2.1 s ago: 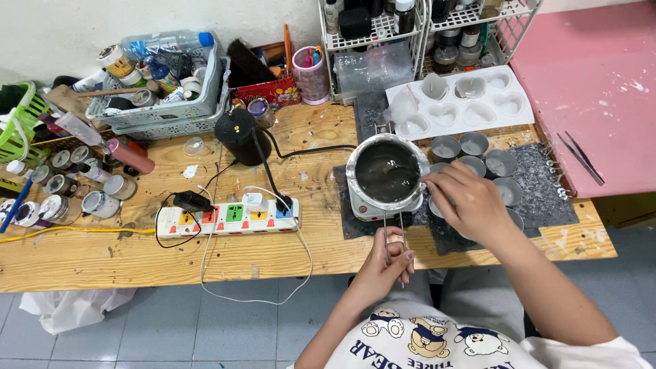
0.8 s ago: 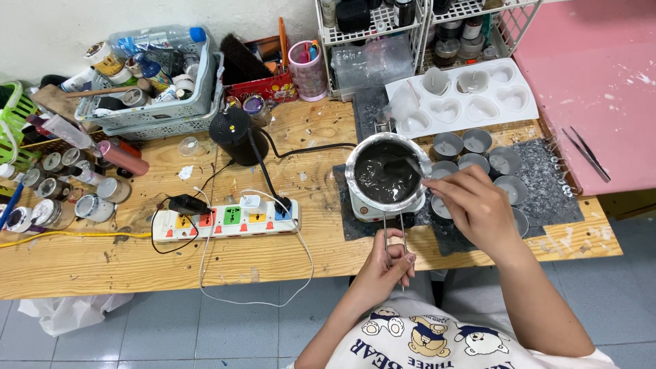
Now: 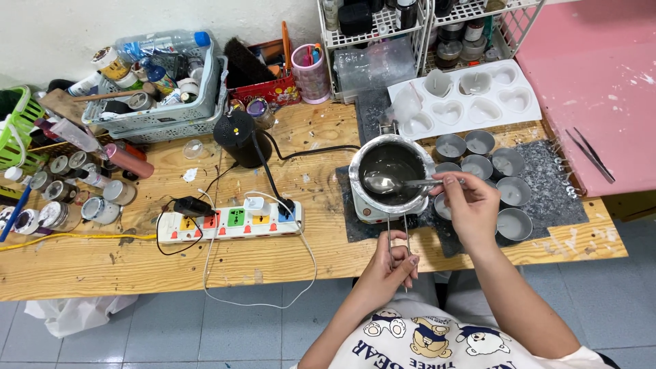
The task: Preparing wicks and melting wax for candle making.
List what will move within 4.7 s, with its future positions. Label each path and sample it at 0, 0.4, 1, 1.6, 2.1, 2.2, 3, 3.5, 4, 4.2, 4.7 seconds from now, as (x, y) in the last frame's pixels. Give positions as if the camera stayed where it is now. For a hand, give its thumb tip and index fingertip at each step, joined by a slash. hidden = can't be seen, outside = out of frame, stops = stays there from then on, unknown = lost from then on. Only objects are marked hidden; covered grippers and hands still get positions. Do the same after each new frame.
metal spoon: (406, 183) (418, 168) (409, 185) (422, 183) (426, 191) stops
translucent grey wax piece: (475, 83) (475, 83) (475, 83) (475, 83) (475, 83) (475, 83) (460, 84) (487, 181) (489, 203) (500, 206) (506, 226)
left hand: (415, 257)/(408, 241) (415, 257)/(407, 241) (415, 259)/(408, 243) (407, 254)/(403, 238) (407, 260)/(409, 244) (410, 263)/(411, 245) (435, 305)/(447, 271) (489, 234)/(482, 202) (497, 216)/(503, 206) (496, 215)/(498, 208) (501, 221)/(489, 218)
right hand: (447, 177)/(436, 176) (435, 189)/(426, 176) (446, 176)/(436, 176) (436, 192)/(432, 179) (487, 170)/(485, 163) (498, 145)/(501, 136) (469, 85)/(474, 76) (499, 186)/(502, 172) (503, 211)/(504, 196) (512, 208)/(511, 196) (514, 218)/(515, 211)

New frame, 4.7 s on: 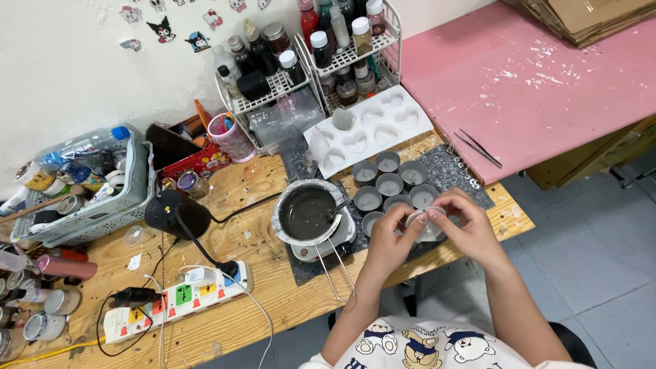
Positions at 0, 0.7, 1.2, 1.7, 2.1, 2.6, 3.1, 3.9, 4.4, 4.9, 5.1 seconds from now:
translucent grey wax piece: (424, 223) (421, 235) (429, 232) (427, 236) (431, 242) (437, 229) (425, 214) (430, 220) (442, 218) (408, 235) (401, 225)
left hand: (424, 218)/(416, 219) (414, 225)/(408, 225) (422, 234)/(412, 233) (422, 232)/(418, 227) (430, 238)/(422, 233) (438, 237)/(428, 233) (411, 222)/(408, 220) (421, 213)/(429, 225) (431, 218)/(442, 231) (403, 231)/(416, 238) (398, 224)/(408, 236)
right hand: (434, 213)/(433, 206) (420, 211)/(412, 218) (425, 205)/(422, 211) (429, 205)/(422, 217) (431, 211)/(425, 223) (446, 190)/(445, 210) (435, 209)/(427, 214) (448, 214)/(445, 209) (471, 199)/(452, 203) (574, 158)/(546, 164) (442, 179)/(449, 165)

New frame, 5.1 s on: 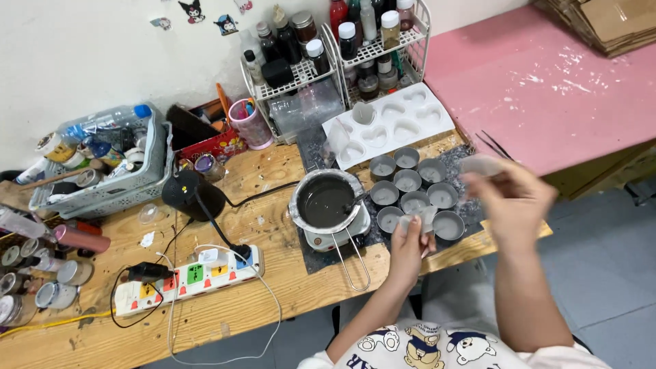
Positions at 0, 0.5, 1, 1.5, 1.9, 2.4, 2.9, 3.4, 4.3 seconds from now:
translucent grey wax piece: (420, 218) (413, 207) (420, 207) (442, 217) (443, 223) (443, 226) (451, 227) (440, 214) (447, 216)
short candle wick: hidden hidden hidden hidden hidden (434, 247) (447, 257) (448, 253) (449, 245)
left hand: (415, 218)/(424, 231) (408, 219)/(402, 207) (418, 214)/(419, 206) (446, 227)/(440, 202) (440, 218)/(430, 223) (431, 218)/(427, 230) (436, 220)/(436, 230) (427, 215)/(426, 230) (435, 210)/(427, 210)
right hand: (469, 174)/(476, 160) (346, 202)/(345, 200) (419, 187)/(422, 175) (451, 208)/(449, 215) (443, 219)/(444, 223) (440, 237)/(445, 237) (460, 223)/(451, 227) (449, 218)/(452, 209) (448, 221)/(446, 211)

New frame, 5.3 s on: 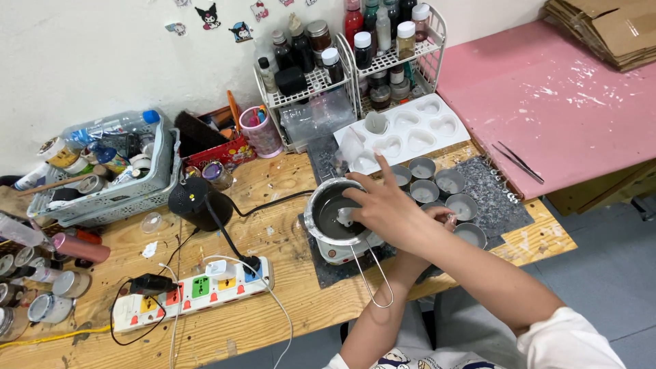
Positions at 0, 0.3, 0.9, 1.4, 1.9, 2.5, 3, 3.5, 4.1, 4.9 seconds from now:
short candle wick: hidden hidden (470, 203) (462, 202) (459, 196) (458, 196) (459, 198) (458, 203) (506, 199) (534, 210)
left hand: (457, 222)/(455, 216) (444, 217)/(445, 214) (464, 205)/(471, 211) (452, 201)/(458, 204) (454, 201)/(455, 192) (454, 202)/(455, 195) (454, 202)/(453, 197) (452, 203)/(449, 197) (468, 208)/(467, 205) (355, 202)/(354, 191)
right hand: (368, 217)/(359, 215) (357, 222)/(353, 217) (477, 208)/(470, 199) (472, 205)/(473, 199) (467, 203)/(474, 204) (466, 204)/(474, 207) (468, 204)/(474, 207) (470, 206)/(476, 207) (513, 201)/(521, 196) (543, 214)/(554, 212)

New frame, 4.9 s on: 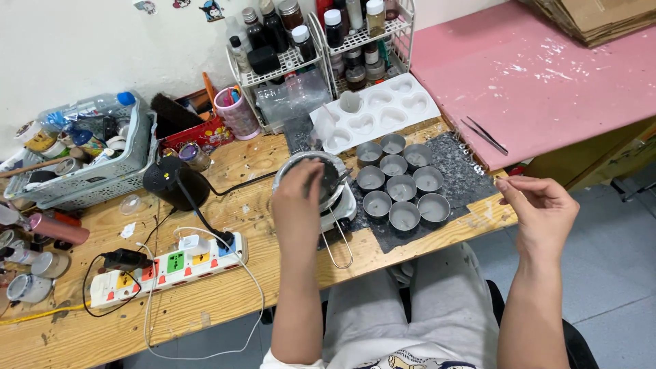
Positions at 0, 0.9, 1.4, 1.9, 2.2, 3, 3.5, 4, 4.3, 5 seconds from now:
metal spoon: (339, 181) (339, 181) (339, 181) (339, 181) (339, 181) (339, 181) (323, 176) (323, 187) (325, 182) (328, 182)
short candle wick: (496, 180) (450, 223) (455, 215) (469, 135) (468, 136) hidden hidden hidden hidden hidden
left hand: (319, 174)/(318, 163) (444, 226)/(445, 212) (434, 231)/(438, 218) (365, 230)/(381, 223) (326, 234)/(361, 227) (335, 235)/(348, 234) (342, 236)/(357, 239) (347, 237)/(359, 240) (349, 237)/(360, 240) (355, 238)/(363, 240)
right hand: (504, 184)/(514, 182) (455, 228)/(457, 223) (468, 216)/(470, 211) (472, 135)/(478, 130) (471, 138)/(477, 133) (383, 179)/(379, 158) (339, 173)/(333, 165) (345, 188)/(334, 178) (337, 188)/(332, 179) (349, 193)/(335, 183)

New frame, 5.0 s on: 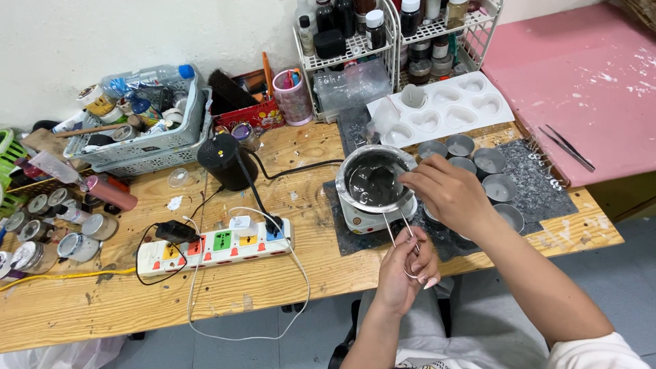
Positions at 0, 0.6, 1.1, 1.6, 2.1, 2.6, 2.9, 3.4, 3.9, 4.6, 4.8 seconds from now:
metal spoon: (394, 176) (391, 180) (402, 177) (402, 179) (402, 183) (403, 182) (407, 174) (401, 189) (404, 181) (404, 171) (402, 178)
left hand: (412, 237)/(422, 240) (410, 238)/(421, 239) (400, 232)/(418, 232) (399, 231)/(419, 232) (401, 230)/(419, 232) (404, 231)/(421, 232) stops
right hand: (415, 190)/(403, 177) (414, 193)/(405, 178) (417, 197)/(409, 186) (415, 183)/(412, 178) (417, 176)/(412, 170) (419, 169)/(412, 170) (431, 163)/(422, 164) (427, 183)/(419, 180) (415, 182)/(413, 177) (432, 174)/(426, 172) (423, 180)/(418, 175)

